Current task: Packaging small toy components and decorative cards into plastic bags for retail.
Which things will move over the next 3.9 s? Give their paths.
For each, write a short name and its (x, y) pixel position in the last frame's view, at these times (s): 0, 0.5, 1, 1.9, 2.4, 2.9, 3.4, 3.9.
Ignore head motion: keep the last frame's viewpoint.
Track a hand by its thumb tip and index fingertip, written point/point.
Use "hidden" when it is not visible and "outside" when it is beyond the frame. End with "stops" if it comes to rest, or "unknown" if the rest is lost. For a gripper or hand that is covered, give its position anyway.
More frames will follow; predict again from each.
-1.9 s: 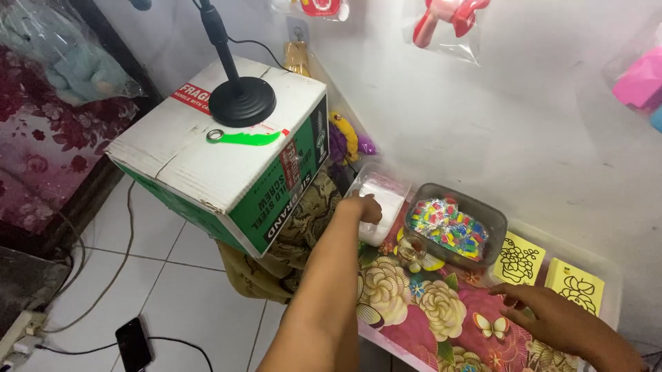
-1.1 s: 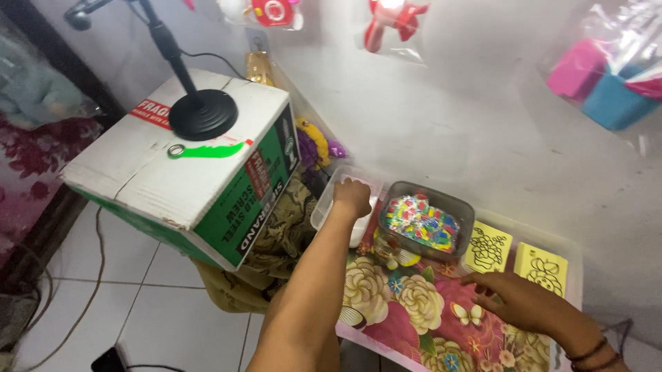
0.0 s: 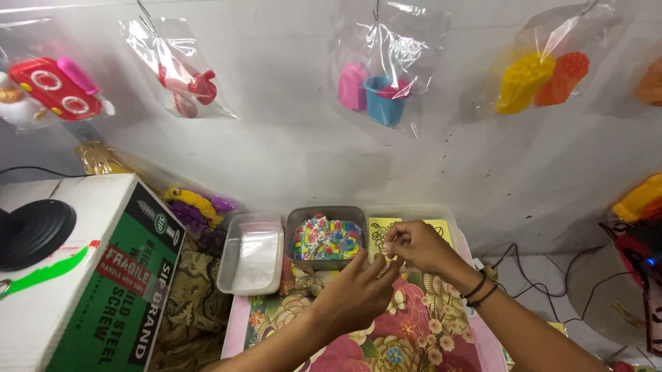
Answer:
clear plastic bag: (387, 258) (376, 267) (363, 264) (359, 260) (358, 260) (355, 256) stops
left hand: (375, 287)/(380, 280) (365, 270)/(358, 234) (351, 259)/(346, 261) (343, 249)/(327, 255) (339, 253)/(334, 257) (338, 253)/(327, 257) (339, 253)/(329, 253) (353, 258)/(347, 247)
right hand: (390, 247)/(388, 246) (380, 242)/(374, 241) (379, 241)/(376, 238) (376, 236)/(376, 242) (380, 233)/(378, 243) (382, 235)/(377, 231) (383, 237)/(370, 222) (383, 226)/(369, 234)

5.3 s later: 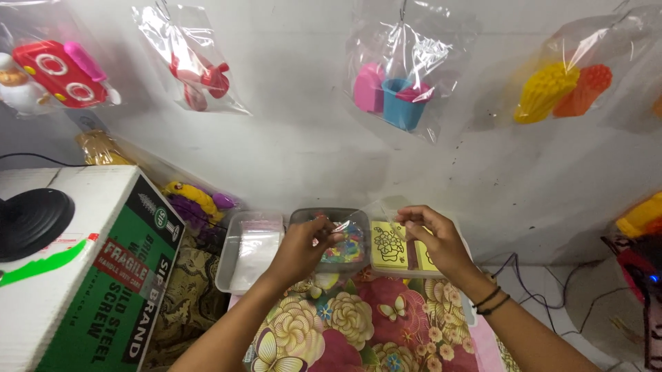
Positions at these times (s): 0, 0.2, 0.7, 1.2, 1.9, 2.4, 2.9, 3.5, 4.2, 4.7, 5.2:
clear plastic bag: (346, 238) (345, 240) (349, 246) (352, 245) (346, 255) (354, 254) (352, 250) (355, 235) (375, 242) stops
yellow card with smiling flower drawing: (426, 254) (426, 254) (426, 254) (469, 230) (535, 232) (431, 228) (423, 221) (408, 228) (380, 250) (372, 257) (367, 260)
left hand: (340, 239)/(337, 235) (338, 239)/(337, 237) (342, 242)/(342, 239) (344, 242)/(343, 238) (340, 243)/(338, 238) (338, 243)/(337, 239) (336, 240)/(336, 235) (337, 233)/(335, 232) (354, 256)/(351, 247) stops
right hand: (408, 225)/(399, 213) (408, 238)/(405, 223) (417, 263)/(432, 245) (422, 258)/(432, 246) (434, 223)/(422, 221) (428, 224)/(417, 206) (433, 216)/(437, 202) (431, 218)/(435, 206) (410, 229)/(407, 218) (406, 239)/(400, 216) (408, 237)/(401, 219)

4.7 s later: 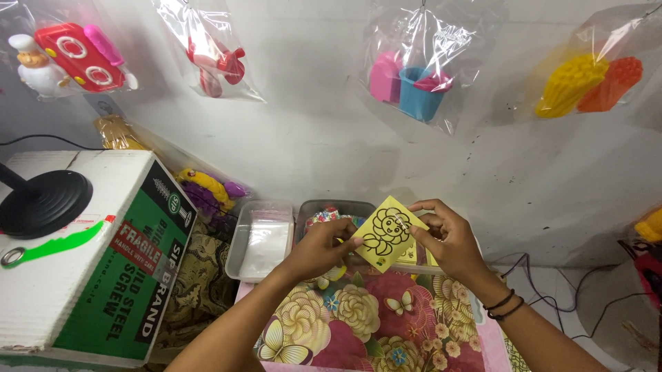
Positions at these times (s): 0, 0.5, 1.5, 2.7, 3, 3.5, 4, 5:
clear plastic bag: (385, 236) (384, 238) (378, 242) (371, 253) (370, 255) (360, 247) (340, 235) (337, 231)
yellow card with smiling flower drawing: (388, 234) (384, 236) (377, 245) (366, 262) (364, 264) (351, 256) (329, 244) (326, 241)
left hand: (358, 242)/(358, 243) (360, 245)/(359, 243) (363, 243)/(360, 240) (365, 239)/(361, 241) (364, 240)/(363, 241) (349, 249)/(356, 225) (328, 238)/(335, 216) (322, 237)/(329, 212)
right hand: (414, 232)/(409, 209) (415, 230)/(409, 212) (401, 247)/(396, 217) (393, 251)/(389, 240) (394, 249)/(390, 244) (382, 238)/(378, 243) (386, 211)/(367, 207) (358, 264)/(356, 262)

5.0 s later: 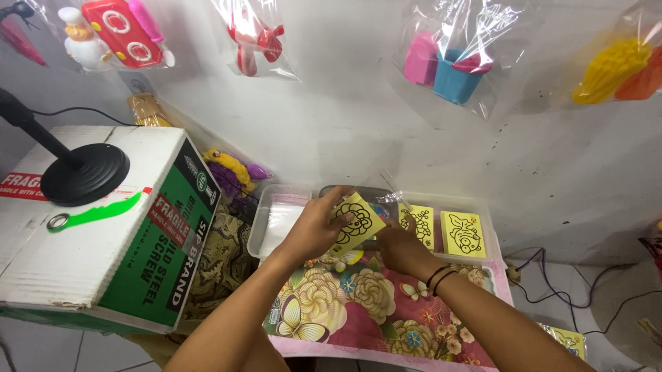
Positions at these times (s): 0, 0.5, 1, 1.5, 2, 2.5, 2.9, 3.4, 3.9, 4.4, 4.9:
clear plastic bag: (364, 214) (368, 215) (378, 230) (387, 246) (388, 251) (391, 253) (388, 253) (386, 254) (388, 252) (388, 255) (393, 261)
yellow card with smiling flower drawing: (353, 223) (356, 225) (368, 236) (379, 252) (380, 258) (381, 258) (379, 258) (376, 258) (378, 257) (378, 259) (381, 265)
small strip of colorful paint pots: hidden hidden (422, 216) (416, 228) (416, 234) (420, 234) (419, 238) (419, 234) (433, 229) (405, 241) (394, 248)
left hand: (349, 219)/(356, 195) (353, 219)/(361, 196) (367, 233)/(378, 204) (381, 244)/(392, 220) (386, 247)/(388, 231) (388, 248)/(388, 233) (382, 253)/(389, 233) (383, 251)/(385, 232) (385, 249)/(386, 229) (387, 254)/(386, 235) (386, 257)/(392, 242)
right hand: (379, 249)/(376, 248) (394, 225)/(389, 215) (437, 216)/(432, 205) (430, 231)/(421, 220) (433, 230)/(426, 222) (436, 227)/(429, 218) (435, 230)/(429, 221) (431, 228)/(426, 218) (445, 216)/(436, 209) (419, 236)/(416, 221) (405, 249)/(405, 228)

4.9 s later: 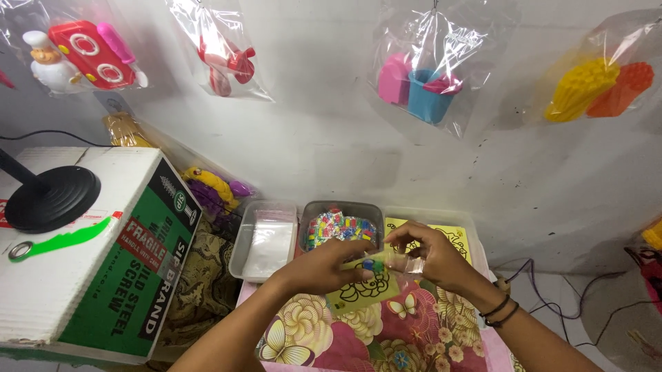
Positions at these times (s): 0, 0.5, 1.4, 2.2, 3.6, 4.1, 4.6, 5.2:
clear plastic bag: (374, 279) (377, 279) (378, 278) (397, 266) (398, 258) (400, 259) (391, 252) (386, 248)
yellow card with smiling flower drawing: (362, 283) (366, 281) (368, 281) (386, 269) (387, 262) (390, 264) (379, 254) (374, 249)
small strip of colorful paint pots: (376, 265) (379, 266) (375, 262) (379, 248) (375, 240) (375, 241) (367, 232) (362, 225)
left hand: (366, 276)/(373, 260) (367, 277)/(367, 255) (365, 268)/(370, 255) (362, 266)/(365, 246) (360, 251)/(360, 254) (361, 252)/(361, 258) (356, 237)/(356, 250) (353, 232)/(352, 243)
right hand: (387, 265)/(387, 244) (403, 264)/(399, 262) (397, 265)/(392, 263) (397, 249)/(393, 243) (395, 242)/(400, 246) (395, 249)/(406, 255) (401, 255)/(403, 255) (411, 235)/(405, 247)

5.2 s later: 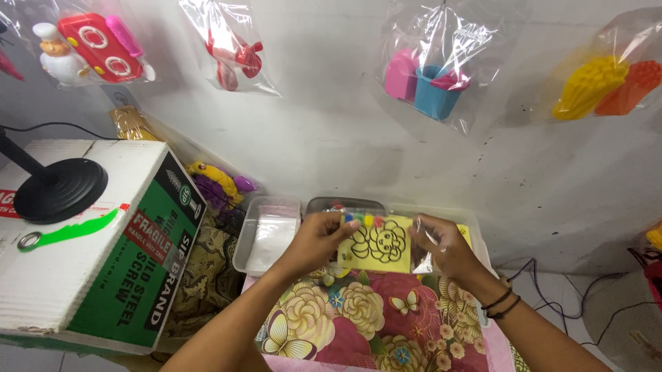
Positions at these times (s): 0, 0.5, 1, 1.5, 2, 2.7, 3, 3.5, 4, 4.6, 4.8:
clear plastic bag: (387, 243) (364, 221) (358, 224) (360, 228) (362, 221) (379, 222) (379, 222) stops
yellow card with smiling flower drawing: (374, 244) (350, 224) (344, 228) (346, 231) (348, 223) (365, 225) stops
small strip of colorful paint pots: (363, 220) (336, 205) (334, 208) (336, 212) (333, 204) (354, 204) (353, 206) (352, 205) stops
left hand: (354, 227)/(353, 237) (338, 208)/(331, 230) (327, 211)/(324, 230) (331, 215)/(326, 234) (329, 210)/(323, 230) (347, 209)/(348, 224) (348, 210)/(347, 222) (348, 211)/(347, 221) (345, 209)/(345, 221) (344, 211)/(342, 224) (343, 207)/(339, 225)
right hand: (412, 231)/(406, 242) (362, 264)/(359, 267) (328, 290)/(320, 273) (328, 274)/(327, 269) (333, 249)/(342, 256) (389, 287)/(385, 282) (381, 282)/(377, 281) (382, 290)/(376, 287) (376, 297)/(376, 294) (380, 295)/(379, 292) (386, 271)/(388, 268)

